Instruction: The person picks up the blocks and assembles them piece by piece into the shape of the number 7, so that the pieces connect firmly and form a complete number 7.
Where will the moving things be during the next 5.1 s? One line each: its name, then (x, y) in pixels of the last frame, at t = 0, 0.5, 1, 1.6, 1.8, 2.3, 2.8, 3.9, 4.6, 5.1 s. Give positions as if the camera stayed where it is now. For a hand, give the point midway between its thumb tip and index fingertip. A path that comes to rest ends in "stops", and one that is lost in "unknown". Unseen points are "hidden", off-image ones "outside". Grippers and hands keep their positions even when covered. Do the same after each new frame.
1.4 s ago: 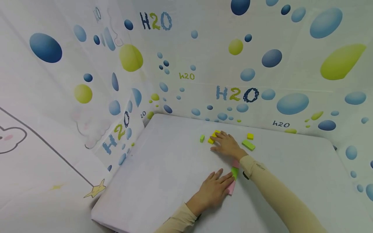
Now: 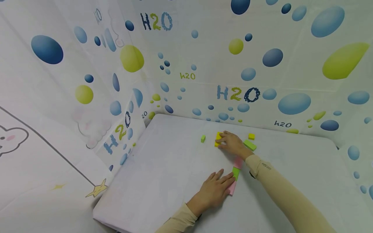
long yellow block: (218, 140) (219, 140) (220, 139) (221, 141) (221, 143) (222, 143) (224, 143) (230, 145) (232, 145) (235, 145)
right hand: (213, 144) (214, 144) (215, 143) (215, 146) (215, 147) (216, 148) (219, 148) (224, 149) (227, 149) (229, 149)

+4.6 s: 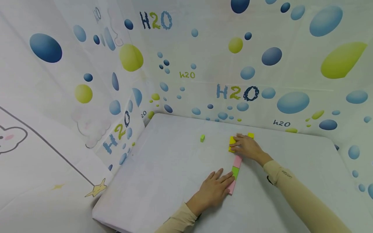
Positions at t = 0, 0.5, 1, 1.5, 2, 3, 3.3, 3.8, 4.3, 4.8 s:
long yellow block: (232, 144) (234, 144) (236, 144) (238, 144) (239, 144) (241, 145) stops
right hand: (227, 148) (229, 148) (231, 148) (232, 148) (233, 149) (235, 149) stops

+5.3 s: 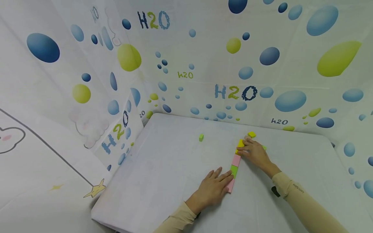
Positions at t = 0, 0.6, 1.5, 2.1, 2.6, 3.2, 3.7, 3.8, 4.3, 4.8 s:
right hand: (234, 151) (234, 152) (233, 152) (234, 152) (238, 144) (245, 136) (249, 133) (249, 133) (248, 133) (246, 132)

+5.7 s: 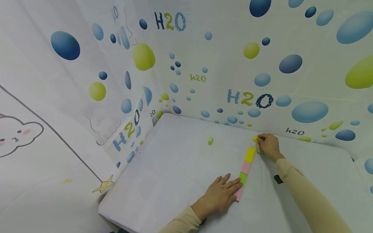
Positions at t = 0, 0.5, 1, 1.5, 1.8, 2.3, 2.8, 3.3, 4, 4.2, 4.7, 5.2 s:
right hand: (253, 138) (251, 138) (250, 139) (249, 140) (249, 141) (248, 142) stops

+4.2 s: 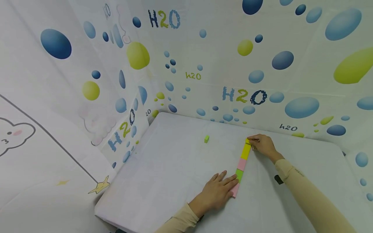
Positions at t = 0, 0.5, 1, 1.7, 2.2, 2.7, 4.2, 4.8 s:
right hand: (245, 140) (244, 141) (244, 141) (244, 141) (245, 140) (249, 140) (250, 145) (250, 144)

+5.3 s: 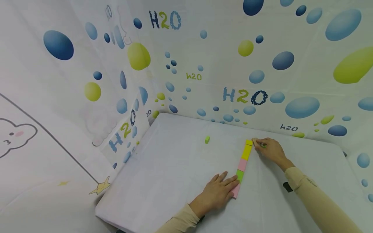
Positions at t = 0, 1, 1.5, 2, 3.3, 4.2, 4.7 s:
plain wooden block: (256, 143) (254, 140) (252, 138) (249, 137) (246, 135) (242, 136) (241, 136)
right hand: (252, 143) (253, 141) (251, 140) (250, 138) (246, 136) (243, 136) (242, 136)

